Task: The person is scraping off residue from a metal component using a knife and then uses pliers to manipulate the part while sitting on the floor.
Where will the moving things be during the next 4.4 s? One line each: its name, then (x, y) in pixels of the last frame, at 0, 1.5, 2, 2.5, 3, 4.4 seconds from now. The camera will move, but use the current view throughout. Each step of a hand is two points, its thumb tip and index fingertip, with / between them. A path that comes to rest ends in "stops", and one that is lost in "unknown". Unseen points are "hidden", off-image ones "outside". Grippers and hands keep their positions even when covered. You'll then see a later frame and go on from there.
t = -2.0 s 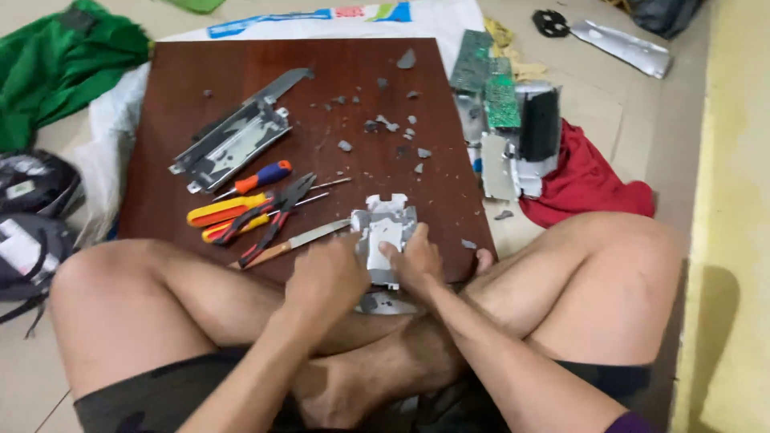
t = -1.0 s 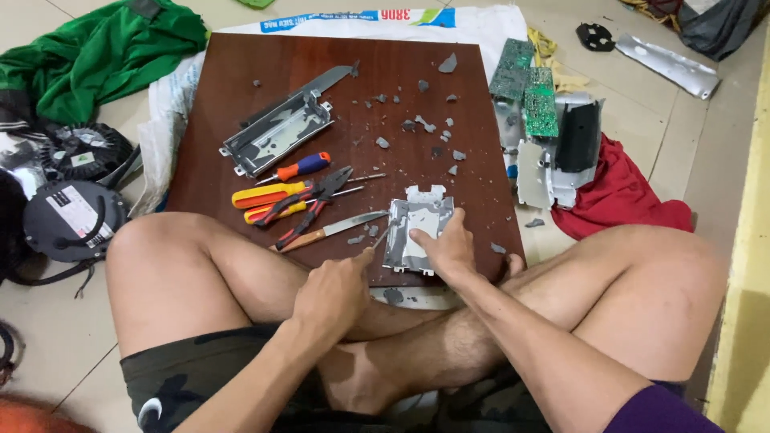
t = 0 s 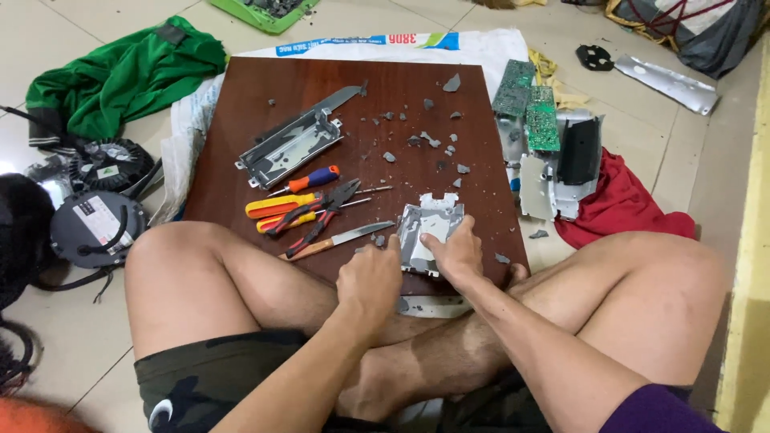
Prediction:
small metal casing with white patch and gray residue: (428, 236) (417, 247) (419, 246) (414, 248) (410, 249) (406, 253)
left hand: (384, 265)/(391, 240) (373, 274)/(383, 260) (373, 293)/(380, 275) (364, 295)/(373, 274) (366, 298)/(369, 275) (368, 303)/(367, 276)
right hand: (425, 238)/(459, 228) (413, 248)/(448, 237) (416, 248)/(450, 237) (410, 250)/(443, 242) (409, 253)/(441, 244) (404, 256)/(438, 247)

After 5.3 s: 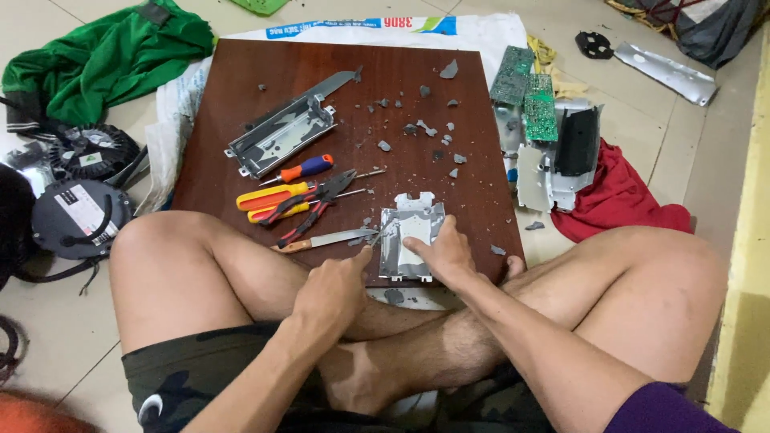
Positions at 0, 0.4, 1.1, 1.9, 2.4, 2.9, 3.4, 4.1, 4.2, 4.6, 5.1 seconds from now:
left hand: (357, 277)/(368, 254) (360, 278)/(366, 253) (367, 281)/(368, 251) (373, 267)/(370, 247) (374, 261)/(375, 246) (366, 270)/(371, 249) (367, 283)/(368, 247) (365, 282)/(369, 243) (363, 286)/(369, 247) (360, 293)/(364, 250) (362, 278)/(368, 246)

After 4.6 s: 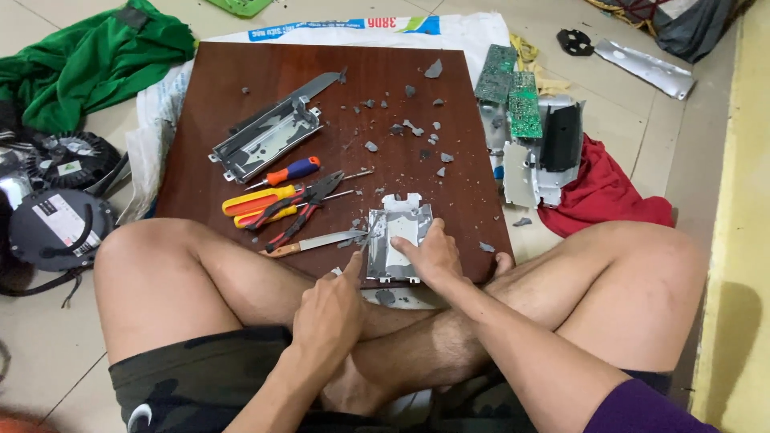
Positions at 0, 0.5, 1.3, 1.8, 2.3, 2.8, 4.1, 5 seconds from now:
long thin screwdriver: (365, 242) (366, 235) (343, 221) (357, 241) (358, 245) (357, 247) (359, 247) (367, 244)
left hand: (352, 297)/(355, 254) (354, 282)/(360, 250) (335, 253)/(335, 235) (341, 278)/(351, 257) (337, 283)/(347, 261) (333, 299)/(340, 257) (337, 297)/(347, 253) (343, 292)/(356, 265)
right hand: (397, 242)/(430, 234) (392, 244)/(428, 232) (396, 246)/(428, 240) (395, 245)/(428, 238) (394, 244)/(427, 237) (395, 246)/(427, 238) (396, 245)/(430, 237) (385, 213)/(389, 209)

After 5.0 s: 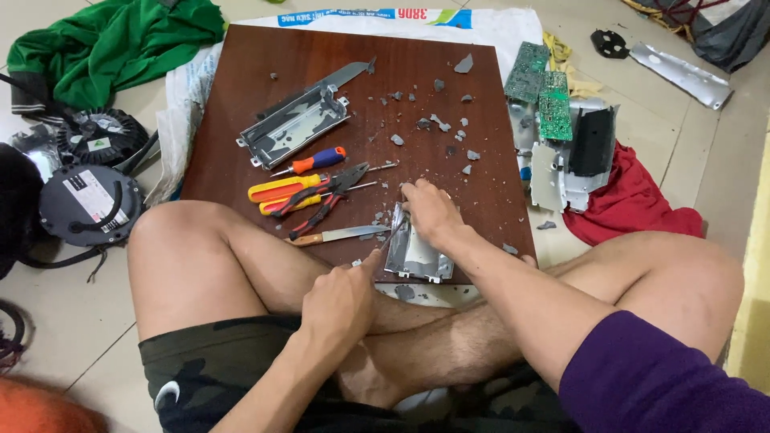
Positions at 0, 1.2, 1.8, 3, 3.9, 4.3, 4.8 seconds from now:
small metal casing with white patch and gray residue: (417, 244) (439, 239) (439, 241) (440, 240) (442, 241) (450, 239) (443, 246)
long thin screwdriver: (389, 238) (408, 239) (412, 236) (416, 240) (355, 181) (377, 187) (377, 187)
knife with wooden handle: (330, 236) (330, 236) (330, 236) (330, 236) (330, 236) (370, 235) (330, 224)
left hand: (363, 286)/(375, 259) (382, 283)/(383, 253) (387, 274)/(391, 251) (390, 285)/(398, 253) (312, 211)/(323, 191) (347, 242)/(341, 238) (383, 225)/(374, 224)
right hand: (405, 207)/(408, 204) (442, 248)/(451, 248) (441, 243)/(473, 233) (444, 245)/(474, 237) (449, 244)/(478, 225) (458, 239)/(484, 220) (450, 246)/(481, 223)

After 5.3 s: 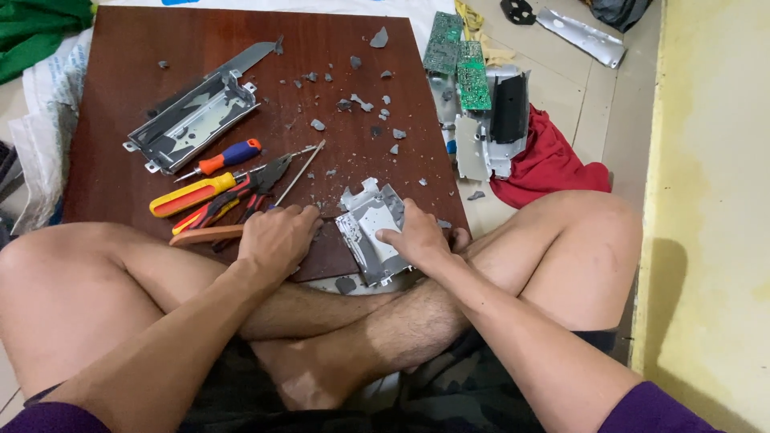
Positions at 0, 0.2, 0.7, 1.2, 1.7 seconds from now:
left hand: (315, 220)/(304, 223) (317, 220)/(306, 222) (311, 224)/(305, 228) (321, 235)/(310, 238) (313, 219)/(300, 223)

